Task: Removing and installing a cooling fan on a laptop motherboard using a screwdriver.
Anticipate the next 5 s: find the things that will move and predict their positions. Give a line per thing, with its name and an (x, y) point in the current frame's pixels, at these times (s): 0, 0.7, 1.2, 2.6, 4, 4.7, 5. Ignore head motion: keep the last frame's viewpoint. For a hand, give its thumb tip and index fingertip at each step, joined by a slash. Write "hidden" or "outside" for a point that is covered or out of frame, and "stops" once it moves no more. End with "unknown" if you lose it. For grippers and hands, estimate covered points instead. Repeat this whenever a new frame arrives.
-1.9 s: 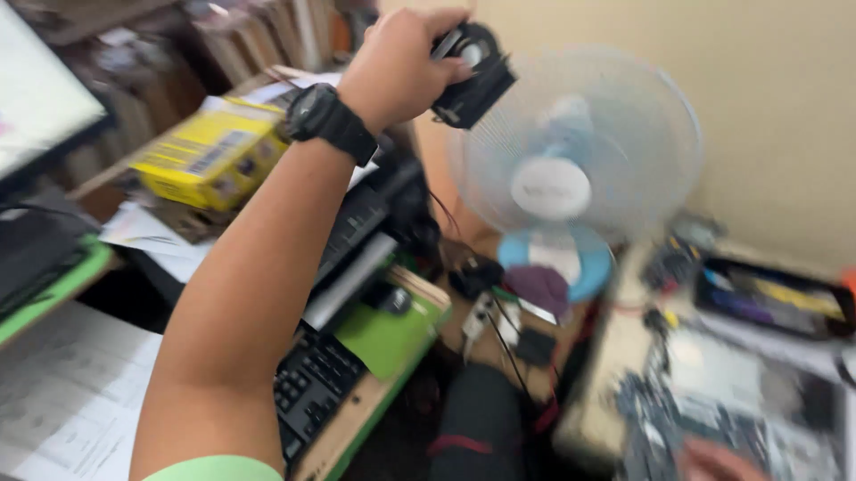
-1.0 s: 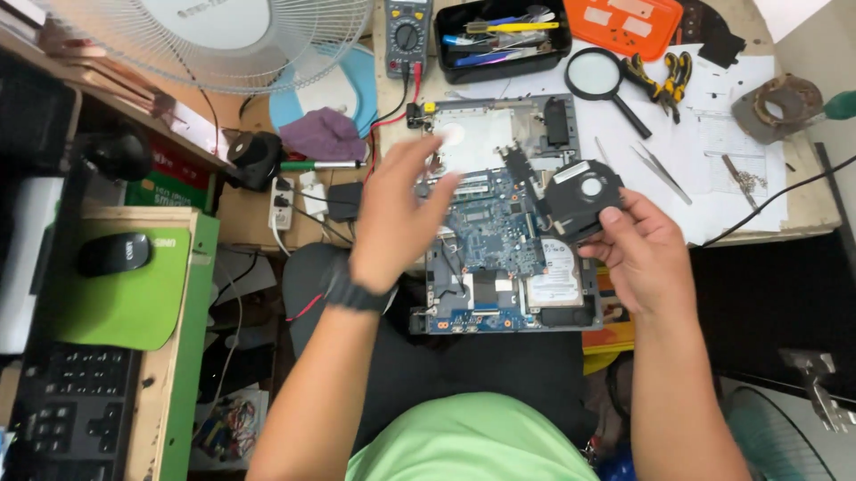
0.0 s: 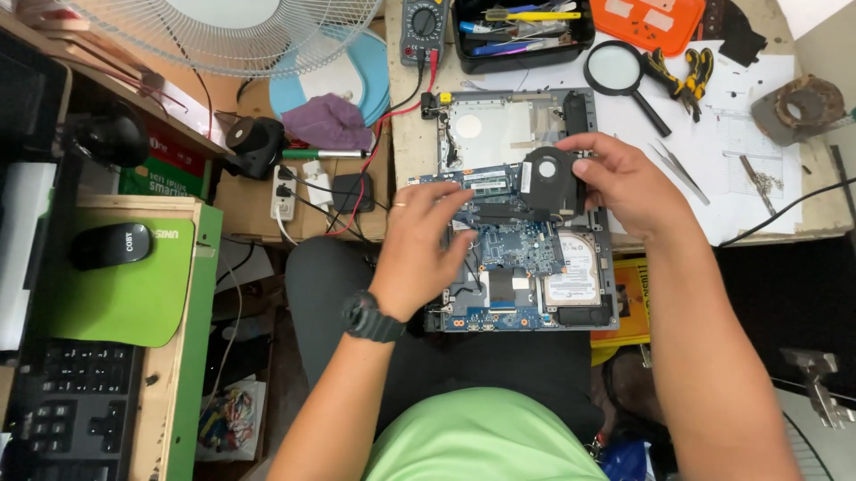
black cooling fan with heatsink: (550, 180) (531, 175) (531, 177) (555, 172) (581, 178) stops
left hand: (468, 229)/(472, 192) (480, 225)/(482, 202) (483, 226)/(487, 209) (429, 188)/(426, 174) (500, 235)/(486, 227) (508, 242)/(483, 246) (509, 243)/(485, 247)
right hand: (577, 165)/(561, 145) (559, 161)/(550, 137) (560, 165)/(555, 144) (577, 173)/(591, 133) (609, 177)/(630, 146) stops

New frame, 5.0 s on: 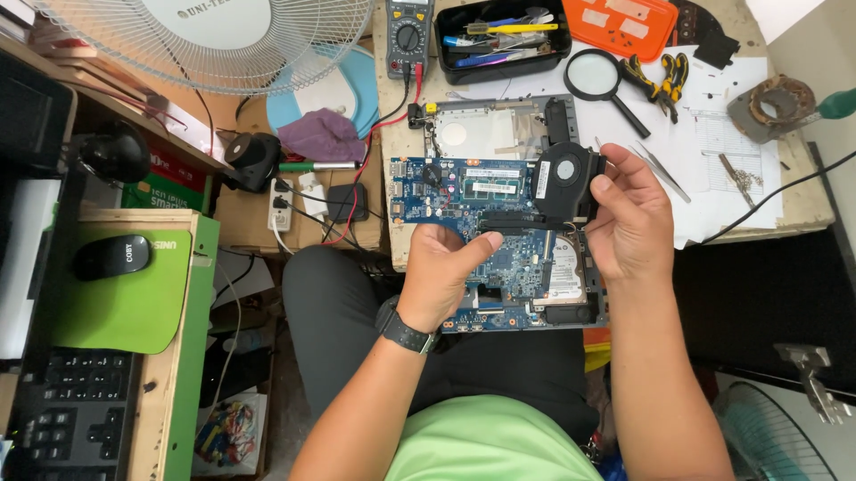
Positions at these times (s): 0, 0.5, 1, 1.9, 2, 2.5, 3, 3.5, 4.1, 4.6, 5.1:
black cooling fan with heatsink: (566, 182) (564, 181) (561, 184) (552, 188) (550, 188) (545, 193) (546, 197) (547, 198) (538, 204) (534, 202) (527, 203)
blue laptop motherboard: (487, 214) (492, 215) (486, 215) (486, 217) (485, 217) (479, 218) (486, 225) (484, 226) (464, 225) (461, 226) (456, 225)
left hand: (495, 244)/(471, 249) (488, 249)/(471, 234) (479, 249)/(460, 237) (476, 240)/(453, 240) (479, 230)/(451, 244) (475, 224)/(447, 267) (482, 211)/(446, 226) (491, 210)/(440, 234) (457, 224)/(399, 255) (455, 224)/(427, 251) (450, 220)/(422, 242)
right hand: (591, 179)/(607, 151) (592, 180)/(602, 155) (589, 181)/(600, 154) (578, 187)/(594, 158) (577, 188)/(593, 159) (565, 201)/(587, 159) (569, 238)/(567, 183) (566, 248)/(567, 187) (551, 259)/(573, 174) (577, 239)/(593, 169) (559, 244)/(571, 177)

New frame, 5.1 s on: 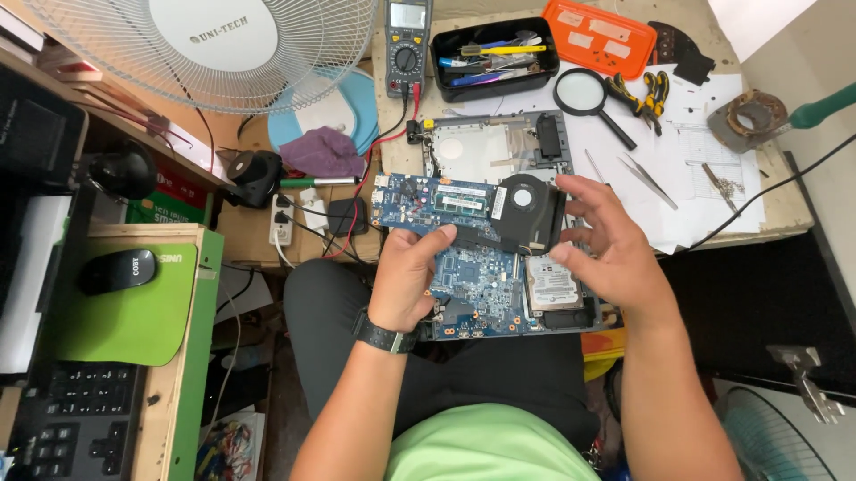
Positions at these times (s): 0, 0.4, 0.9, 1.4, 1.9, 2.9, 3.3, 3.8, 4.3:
black cooling fan with heatsink: (526, 210) (523, 201) (523, 192) (525, 182) (553, 181) (549, 185) (557, 182) (562, 179) (548, 179)
blue laptop motherboard: (459, 232) (460, 236) (460, 234) (460, 225) (468, 223) (468, 228) (455, 228) (434, 223) (433, 221)
left hand: (452, 228)/(426, 250) (440, 220)/(413, 241) (427, 212)/(418, 227) (433, 182)/(425, 222) (417, 199)/(428, 215) (419, 194)/(423, 213) (414, 196)/(412, 221) (396, 198)/(383, 243) (397, 199)/(382, 242)
right hand: (558, 248)/(567, 184) (552, 237)/(552, 198) (556, 220)/(556, 187) (558, 213)/(563, 179) (599, 177)/(580, 172) (597, 181)/(579, 173) (606, 178)/(585, 173) (622, 173)/(595, 175) (603, 189)/(595, 174)

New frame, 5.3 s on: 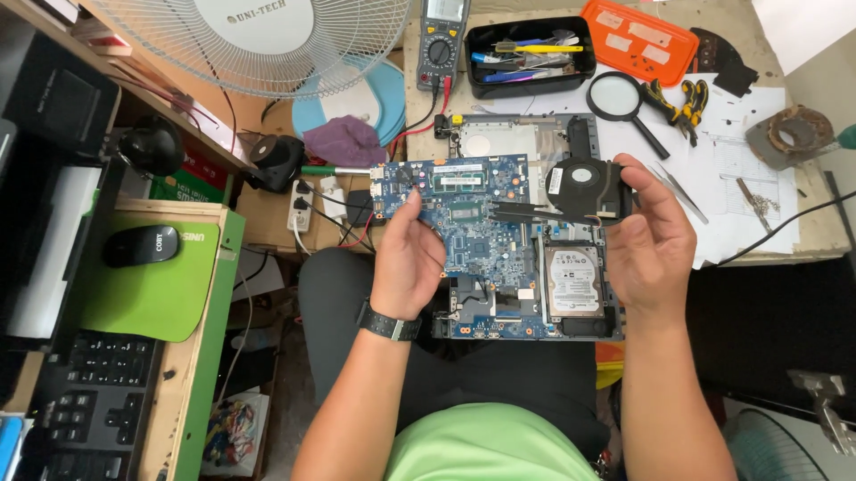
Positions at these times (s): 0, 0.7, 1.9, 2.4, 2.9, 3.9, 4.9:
black cooling fan with heatsink: (584, 187) (613, 189) (561, 202) (572, 209) (593, 208) (547, 232) (515, 232)
blue laptop motherboard: (464, 214) (466, 221) (456, 231) (459, 253) (429, 197) (438, 177) (456, 193)
left hand: (416, 194)/(408, 229) (397, 194)/(412, 225) (390, 203)/(387, 198) (383, 215)/(393, 212) (354, 221)/(371, 207) (444, 268)/(425, 189) (440, 224)/(429, 197)
right hand: (633, 216)/(630, 178) (679, 201)/(650, 190) (616, 207)/(570, 199) (628, 213)/(577, 200) (656, 214)/(596, 176) (562, 275)/(545, 190) (526, 231)/(527, 197)

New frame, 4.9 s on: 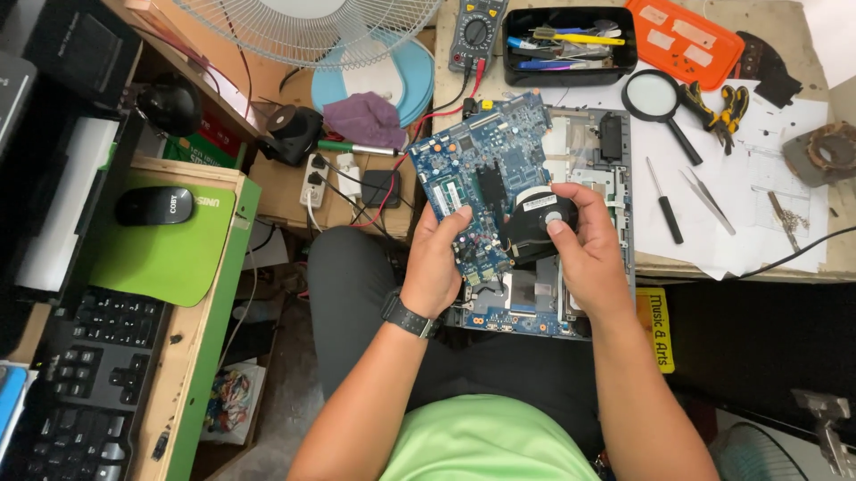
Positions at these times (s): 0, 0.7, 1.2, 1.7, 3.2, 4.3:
left hand: (463, 210)/(453, 182) (467, 214)/(459, 181) (460, 213)/(459, 192) (474, 199)/(465, 183) (483, 202)/(467, 192) (479, 197)/(462, 193)

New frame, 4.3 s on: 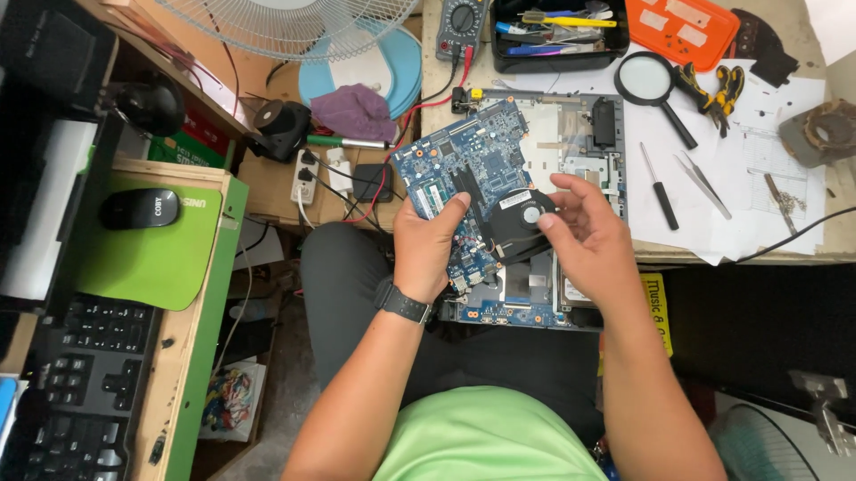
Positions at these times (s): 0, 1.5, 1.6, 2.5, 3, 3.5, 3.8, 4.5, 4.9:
black-handled screwdriver: (659, 192) (659, 192) (659, 192) (659, 192) (659, 192) (659, 192) (659, 192) (683, 145) (563, 166)
left hand: (470, 189)/(453, 185) (484, 197)/(461, 191) (484, 197)/(462, 192) (484, 196)/(462, 189) (488, 199)/(465, 188) (487, 197)/(463, 186) (483, 196)/(460, 185) (475, 203)/(463, 189) (475, 205)/(461, 186)
right hand: (547, 221)/(553, 180) (531, 231)/(540, 190) (536, 227)/(540, 193) (540, 227)/(544, 194) (546, 225)/(548, 192) (547, 225)/(550, 192) (634, 209)/(641, 186) (718, 153)/(738, 134) (629, 159)/(629, 151)

